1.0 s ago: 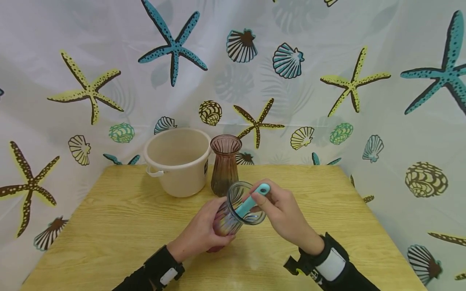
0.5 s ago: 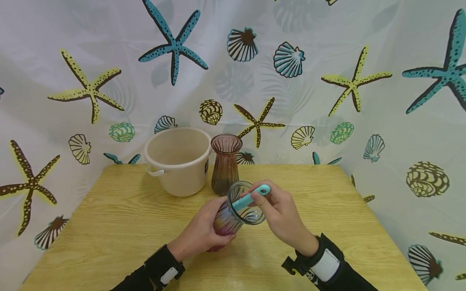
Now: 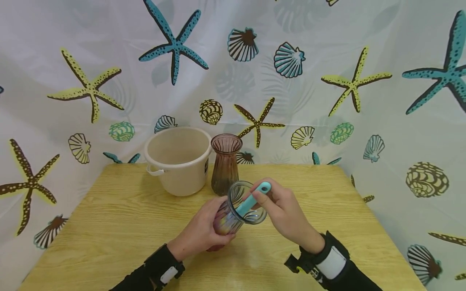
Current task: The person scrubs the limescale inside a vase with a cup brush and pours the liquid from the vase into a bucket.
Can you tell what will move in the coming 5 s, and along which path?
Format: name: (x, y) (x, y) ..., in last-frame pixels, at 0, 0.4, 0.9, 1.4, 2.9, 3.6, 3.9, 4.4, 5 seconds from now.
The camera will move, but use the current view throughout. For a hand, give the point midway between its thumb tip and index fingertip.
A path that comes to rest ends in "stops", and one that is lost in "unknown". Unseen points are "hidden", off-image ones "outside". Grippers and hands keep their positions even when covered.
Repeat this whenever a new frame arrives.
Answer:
yellow sponge cup brush with teal handle: (234, 216) (236, 213) (257, 195) (230, 210) (230, 214) (235, 216) (256, 195) (235, 215) (231, 216)
right hand: (252, 191) (262, 183) (283, 167) (250, 191) (249, 195) (262, 187) (281, 170) (258, 190) (261, 185)

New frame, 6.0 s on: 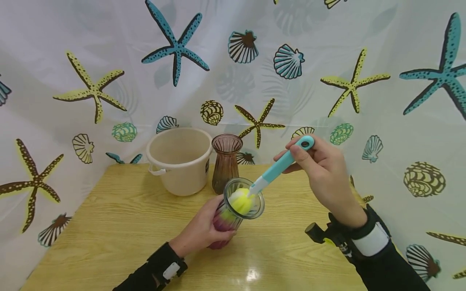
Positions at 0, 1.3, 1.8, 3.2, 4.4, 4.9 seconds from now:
blue and pink glass vase: (230, 213) (227, 211) (227, 210) (205, 188) (207, 167) (205, 163)
yellow sponge cup brush with teal handle: (262, 183) (285, 203) (277, 235) (273, 241) stops
left hand: (235, 211) (233, 207) (233, 207) (207, 173) (205, 154) (202, 149)
right hand: (288, 149) (299, 205) (280, 270) (223, 203) (226, 166) (223, 160)

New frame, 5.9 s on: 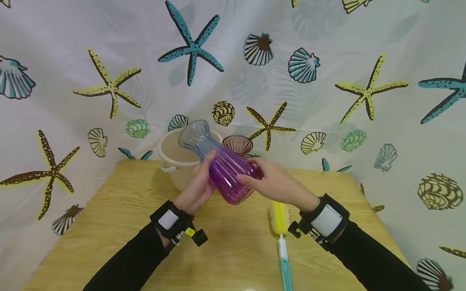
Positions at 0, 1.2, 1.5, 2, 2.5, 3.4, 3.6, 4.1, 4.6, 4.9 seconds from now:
blue and pink glass vase: (222, 164) (283, 160) (282, 160) (277, 165) stops
brown glass vase: (237, 154) (237, 154) (237, 154) (237, 154) (237, 154) (237, 154) (237, 162) (235, 162) (237, 166) (240, 170)
left hand: (220, 149) (278, 159) (262, 167) (241, 177) (237, 175) (234, 166) (233, 165) (234, 165) (237, 168) (242, 174)
right hand: (241, 169) (277, 165) (279, 163) (277, 166) (274, 168) (272, 183) (255, 176) (240, 162) (243, 168) (249, 172)

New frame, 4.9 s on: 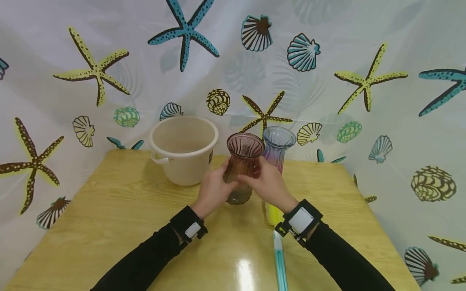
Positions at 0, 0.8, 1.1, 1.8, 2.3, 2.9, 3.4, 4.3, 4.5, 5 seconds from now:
yellow sponge cup brush with teal handle: (277, 237) (277, 237) (281, 245) (271, 244) (254, 245) (248, 240) (248, 240) (251, 220) (251, 191) (272, 145)
brown glass vase: (242, 169) (314, 199) (321, 212) (302, 216) (284, 217) (278, 219) stops
left hand: (238, 166) (304, 193) (313, 206) (296, 208) (280, 210) (262, 244) (265, 283) (262, 224) (257, 194) (268, 128)
right hand: (245, 165) (312, 192) (319, 204) (302, 209) (283, 211) (275, 213) stops

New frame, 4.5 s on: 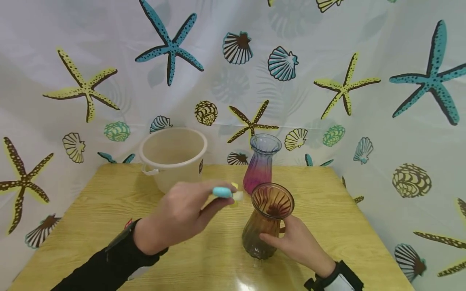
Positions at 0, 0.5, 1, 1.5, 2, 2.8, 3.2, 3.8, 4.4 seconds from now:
yellow sponge cup brush with teal handle: (230, 194) (246, 149) (267, 175) (269, 185) (270, 209) (271, 215) (266, 215) (261, 216) (267, 215)
left hand: (233, 196) (240, 135) (268, 147) (275, 161) (280, 188) (280, 189) (275, 185) (274, 188) (278, 185)

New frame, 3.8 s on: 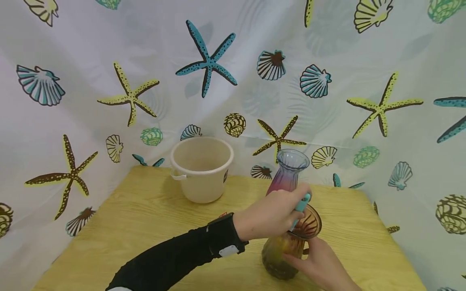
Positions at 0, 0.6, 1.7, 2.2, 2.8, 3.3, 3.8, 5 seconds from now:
left hand: (303, 204) (308, 201) (304, 201) (313, 201) (307, 202) (309, 196) (308, 202) (312, 202)

